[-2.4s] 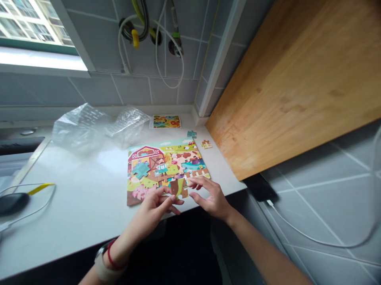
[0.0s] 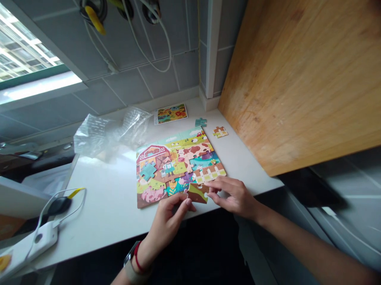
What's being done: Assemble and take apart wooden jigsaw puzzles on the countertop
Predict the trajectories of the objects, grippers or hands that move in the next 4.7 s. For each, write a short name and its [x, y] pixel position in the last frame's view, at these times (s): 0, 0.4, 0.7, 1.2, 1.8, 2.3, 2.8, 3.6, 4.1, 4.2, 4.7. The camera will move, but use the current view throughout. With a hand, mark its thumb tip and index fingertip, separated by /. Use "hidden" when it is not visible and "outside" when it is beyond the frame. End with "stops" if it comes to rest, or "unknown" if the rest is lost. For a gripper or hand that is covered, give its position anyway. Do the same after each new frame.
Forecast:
brown puzzle piece with green stripe: [198, 192] [194, 194] [195, 196] [191, 194] [180, 193] [178, 192] [199, 196] [199, 195] [199, 195] [198, 195] [194, 193]
left hand: [191, 198]/[193, 211] [187, 194]/[189, 205] [186, 196]/[189, 210] [183, 196]/[186, 208] [175, 201]/[178, 209] [173, 199]/[174, 203] [193, 204]/[198, 210] [194, 204]/[198, 215] [194, 205]/[198, 213] [192, 203]/[196, 211] [190, 198]/[192, 205]
right hand: [210, 194]/[203, 186] [210, 195]/[207, 195] [213, 196]/[214, 203] [222, 186]/[221, 203] [214, 192]/[219, 205] [212, 193]/[218, 206] [211, 195]/[209, 196] [212, 193]/[204, 186] [212, 193]/[202, 185] [211, 193]/[202, 186] [207, 197]/[203, 192]

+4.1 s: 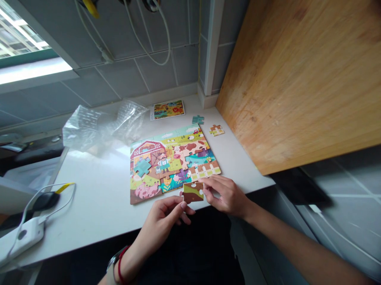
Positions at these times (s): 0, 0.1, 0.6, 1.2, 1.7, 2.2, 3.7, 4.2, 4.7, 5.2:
brown puzzle piece with green stripe: [193, 192] [193, 192] [188, 190] [165, 194] [164, 193] [164, 186] [162, 182] [161, 184] [165, 185] [165, 185]
left hand: [188, 201]/[192, 210] [186, 200]/[190, 208] [184, 195]/[186, 201] [163, 201]/[166, 206] [160, 202]/[172, 204] [151, 212]/[173, 204] [152, 200]/[158, 188] [153, 200]/[158, 189] [147, 199]/[154, 188] [145, 191]/[150, 182]
right hand: [206, 190]/[197, 182] [205, 190]/[196, 183] [201, 194]/[197, 189] [201, 196]/[199, 195] [170, 203]/[159, 189] [171, 194]/[161, 188] [170, 192]/[163, 186] [169, 191]/[162, 187] [172, 188]/[164, 181] [179, 180]/[175, 178]

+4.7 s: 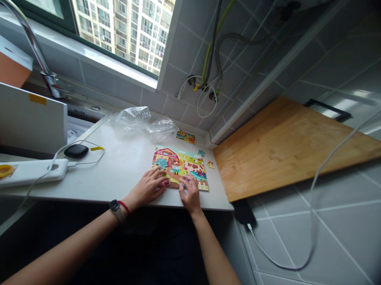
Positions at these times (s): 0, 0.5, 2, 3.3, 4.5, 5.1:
teal-backed cow body puzzle piece: [162, 162] [162, 162] [164, 164] [196, 177] [198, 180] [196, 171]
left hand: [164, 185]/[169, 181] [162, 180]/[164, 176] [159, 176]/[163, 162] [176, 178]/[181, 179] stops
right hand: [181, 186]/[177, 180] [190, 181]/[186, 180] [192, 181]/[187, 180] [198, 179]/[200, 183] [204, 180]/[204, 179] [194, 170]/[189, 169]

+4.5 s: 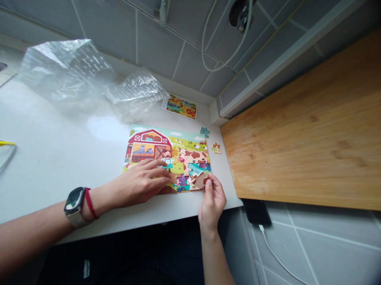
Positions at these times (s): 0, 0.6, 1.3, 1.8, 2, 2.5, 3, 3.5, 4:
teal-backed cow body puzzle piece: [201, 180] [197, 165] [195, 164] stops
right hand: [209, 181]/[209, 175] [194, 162]/[187, 160] [200, 173]/[192, 170] [196, 173]/[189, 169] [196, 174]/[189, 169] [196, 175]/[189, 170] [199, 172]/[194, 162] [197, 172]/[195, 162] [218, 175]/[214, 170]

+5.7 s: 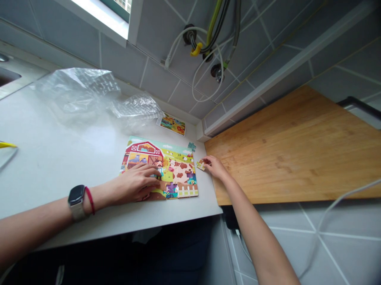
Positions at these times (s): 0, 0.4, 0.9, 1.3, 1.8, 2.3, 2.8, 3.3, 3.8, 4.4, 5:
puzzle piece with white fence: [201, 165] [198, 173] [194, 177] [198, 172] [198, 170] [200, 168] [201, 172] [186, 184] [171, 190] stops
left hand: [156, 188]/[161, 188] [156, 186]/[161, 187] [156, 186]/[161, 187] [156, 188]/[161, 187] [156, 186]/[161, 187] [155, 186]/[161, 187] [155, 187]/[161, 187] [154, 188]/[160, 187] [155, 189]/[161, 188] [151, 202]/[167, 196] [154, 200]/[165, 196]
right hand: [204, 165]/[201, 160] [200, 171]/[197, 167] [195, 176]/[193, 172] [200, 169]/[200, 166] [199, 166]/[201, 166] [205, 168]/[206, 161] [200, 172]/[201, 170] [189, 184]/[188, 173] [174, 188]/[172, 183] [173, 198]/[171, 189] [188, 194]/[187, 182]

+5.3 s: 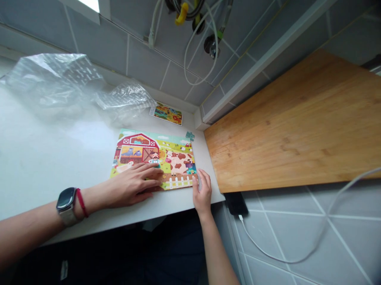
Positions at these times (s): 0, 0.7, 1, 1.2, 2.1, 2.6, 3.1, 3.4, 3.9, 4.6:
teal-backed edge puzzle piece: [190, 136] [190, 136] [190, 136] [190, 136] [190, 136] [190, 136] [190, 135] [195, 134] [196, 168] [197, 169]
left hand: [152, 192]/[161, 188] [157, 196]/[160, 199] [175, 205]/[171, 204] [193, 209]/[192, 186] [194, 193]/[191, 182] [142, 163]/[147, 161] [141, 164]/[148, 166] stops
right hand: [196, 179]/[197, 170] [187, 180]/[197, 167] [181, 189]/[199, 167] [160, 239]/[192, 192] [187, 208]/[194, 177] [198, 151]/[197, 145] [189, 139]/[192, 135] [192, 137]/[198, 136] [202, 170]/[196, 166] [199, 167]/[201, 161]

